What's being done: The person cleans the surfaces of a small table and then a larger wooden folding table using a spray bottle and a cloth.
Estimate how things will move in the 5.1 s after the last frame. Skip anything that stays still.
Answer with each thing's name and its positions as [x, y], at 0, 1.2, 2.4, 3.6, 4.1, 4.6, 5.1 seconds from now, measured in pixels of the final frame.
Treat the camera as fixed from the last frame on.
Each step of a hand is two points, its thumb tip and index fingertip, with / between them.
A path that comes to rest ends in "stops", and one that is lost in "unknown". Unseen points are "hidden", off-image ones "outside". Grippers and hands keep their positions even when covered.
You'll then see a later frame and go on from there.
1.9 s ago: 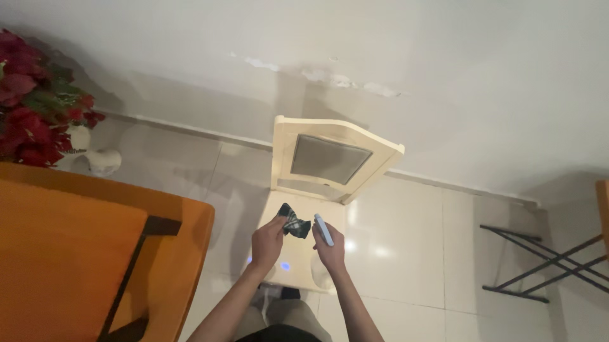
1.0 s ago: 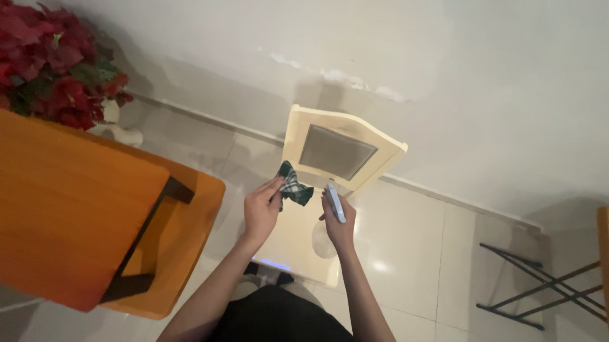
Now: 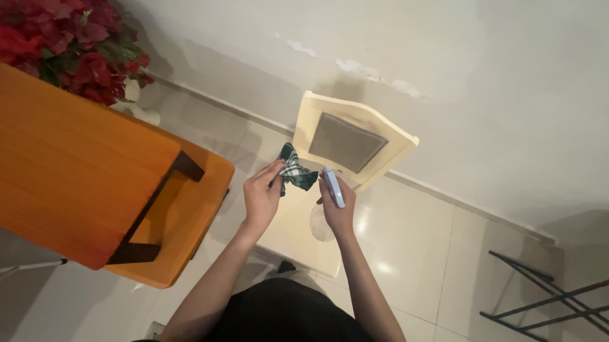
green plaid cloth: [296, 170] [223, 165] [122, 164] [99, 176] [100, 174] [68, 162] [37, 151]
clear spray bottle with pale blue trigger head: [329, 204] [262, 196] [178, 193] [157, 198] [155, 199] [128, 193] [86, 187]
left hand: [278, 175]/[281, 162] [205, 170]/[207, 157] [102, 167]/[101, 153] [78, 180]/[76, 166] [79, 178]/[76, 165] [48, 167]/[46, 151] [18, 155]/[13, 139]
right hand: [322, 181]/[322, 173] [255, 170]/[256, 162] [163, 164]/[172, 154] [140, 171]/[145, 158] [133, 170]/[140, 155] [108, 163]/[118, 150] [65, 153]/[79, 142]

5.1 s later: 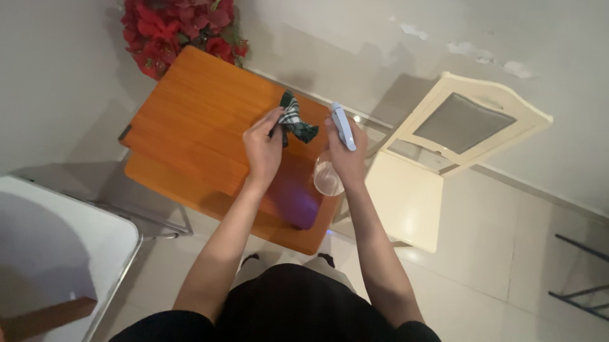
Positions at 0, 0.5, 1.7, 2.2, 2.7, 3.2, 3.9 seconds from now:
green plaid cloth: [296, 119] [262, 110] [259, 105] [253, 97] [244, 89] [242, 90] [241, 94]
clear spray bottle with pale blue trigger head: [337, 151] [310, 148] [302, 147] [297, 142] [293, 140] [287, 133] [284, 127]
left hand: [279, 122]/[280, 108] [246, 112]/[247, 97] [244, 108]/[245, 94] [238, 98]/[240, 85] [229, 90]/[233, 78] [228, 92]/[235, 82] [236, 101]/[243, 94]
right hand: [328, 120]/[329, 112] [297, 115]/[301, 109] [288, 115]/[292, 110] [284, 107]/[287, 102] [281, 105]/[287, 100] [276, 94]/[283, 90] [273, 90]/[277, 85]

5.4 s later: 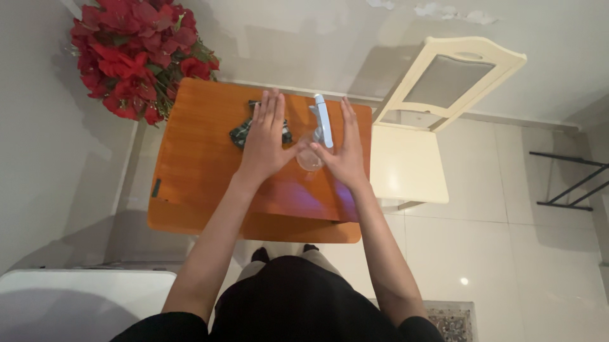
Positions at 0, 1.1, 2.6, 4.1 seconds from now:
clear spray bottle with pale blue trigger head: [316, 137] [316, 137] [304, 133] [163, 144]
left hand: [308, 143]/[279, 93] [348, 150]/[315, 93] [321, 122]/[317, 100] [168, 130]/[170, 111]
right hand: [310, 144]/[343, 100] [332, 164]/[374, 115] [338, 151]/[358, 114] [243, 133]/[258, 107]

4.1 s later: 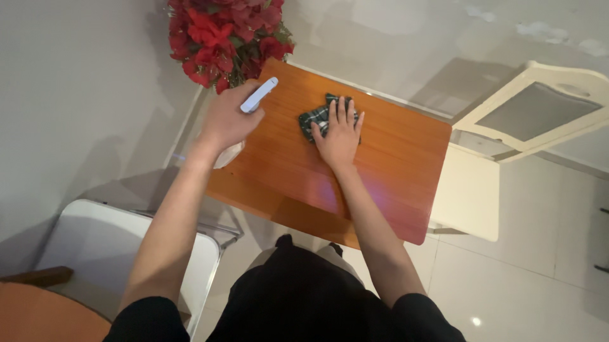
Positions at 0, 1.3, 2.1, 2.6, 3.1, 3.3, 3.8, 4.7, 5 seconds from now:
green plaid cloth: [324, 120] [317, 115] [291, 80] [277, 90] [246, 141] [243, 148] [265, 86] [256, 146] [257, 132]
clear spray bottle with pale blue trigger head: [243, 121] [235, 114] [225, 118] [216, 120] [212, 120] [213, 119] [216, 119] [225, 117] [226, 118]
left hand: [257, 110]/[263, 92] [247, 105]/[248, 102] [240, 108]/[242, 100] [232, 110]/[234, 102] [229, 109]/[232, 99] [230, 108]/[232, 100] [233, 110]/[236, 103] [243, 109]/[247, 101] [245, 108]/[250, 101]
right hand: [314, 125]/[335, 102] [308, 128]/[327, 100] [284, 96]/[300, 66] [275, 108]/[290, 75] [250, 165]/[255, 131] [248, 173]/[251, 141] [268, 104]/[271, 77] [254, 172]/[251, 143] [260, 153]/[257, 125]

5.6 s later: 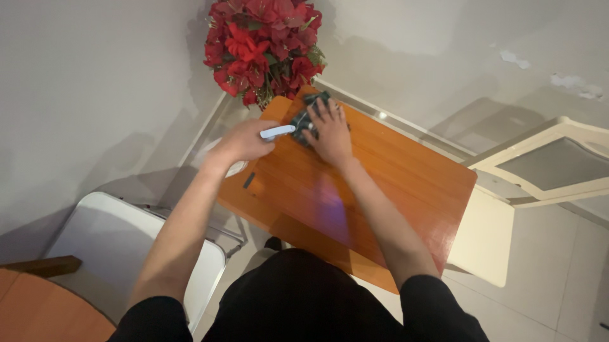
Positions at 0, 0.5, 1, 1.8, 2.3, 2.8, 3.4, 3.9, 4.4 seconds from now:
green plaid cloth: [314, 119] [294, 187] [353, 135] [306, 200] [338, 135] [323, 165] [309, 195] [357, 139] [349, 160]
clear spray bottle with pale blue trigger head: [251, 146] [259, 147] [266, 150] [270, 147] [269, 147] [283, 143] [299, 143] [291, 142] [296, 144]
left hand: [271, 142]/[274, 137] [278, 142]/[283, 135] [291, 142]/[296, 140] [293, 141]/[295, 138] [292, 143]/[299, 137] [310, 140]/[318, 134] [333, 142]/[329, 141] [317, 140]/[323, 137] [324, 142]/[327, 141]
right hand: [304, 131]/[311, 106] [287, 208]/[286, 178] [344, 147]/[355, 123] [299, 220]/[297, 192] [334, 148]/[338, 124] [316, 180]/[322, 153] [302, 216]/[302, 187] [351, 152]/[359, 129] [340, 174]/[347, 149]

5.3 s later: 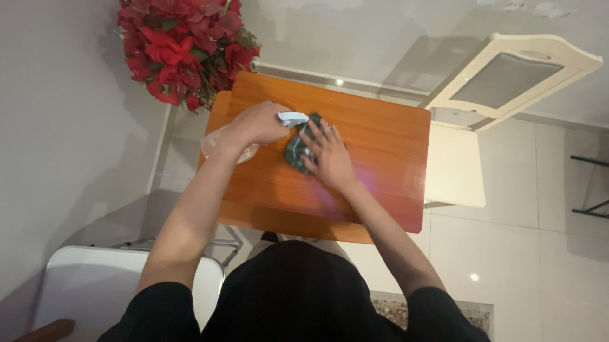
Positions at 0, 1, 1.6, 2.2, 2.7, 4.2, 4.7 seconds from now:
green plaid cloth: [307, 144] [313, 187] [329, 114] [321, 172] [328, 184] [339, 193] [351, 132]
clear spray bottle with pale blue trigger head: [259, 133] [265, 132] [267, 139] [281, 134] [292, 137] [298, 135] [298, 138]
left hand: [286, 126]/[287, 126] [302, 121]/[297, 121] [296, 130]/[300, 128] [310, 129]/[310, 126] [319, 132]/[320, 130] [325, 130]/[324, 128] [327, 132]/[325, 132]
right hand: [303, 159]/[302, 133] [304, 206]/[304, 180] [321, 127]/[326, 104] [315, 188]/[320, 162] [320, 200]/[325, 174] [331, 209]/[337, 182] [345, 145]/[354, 122]

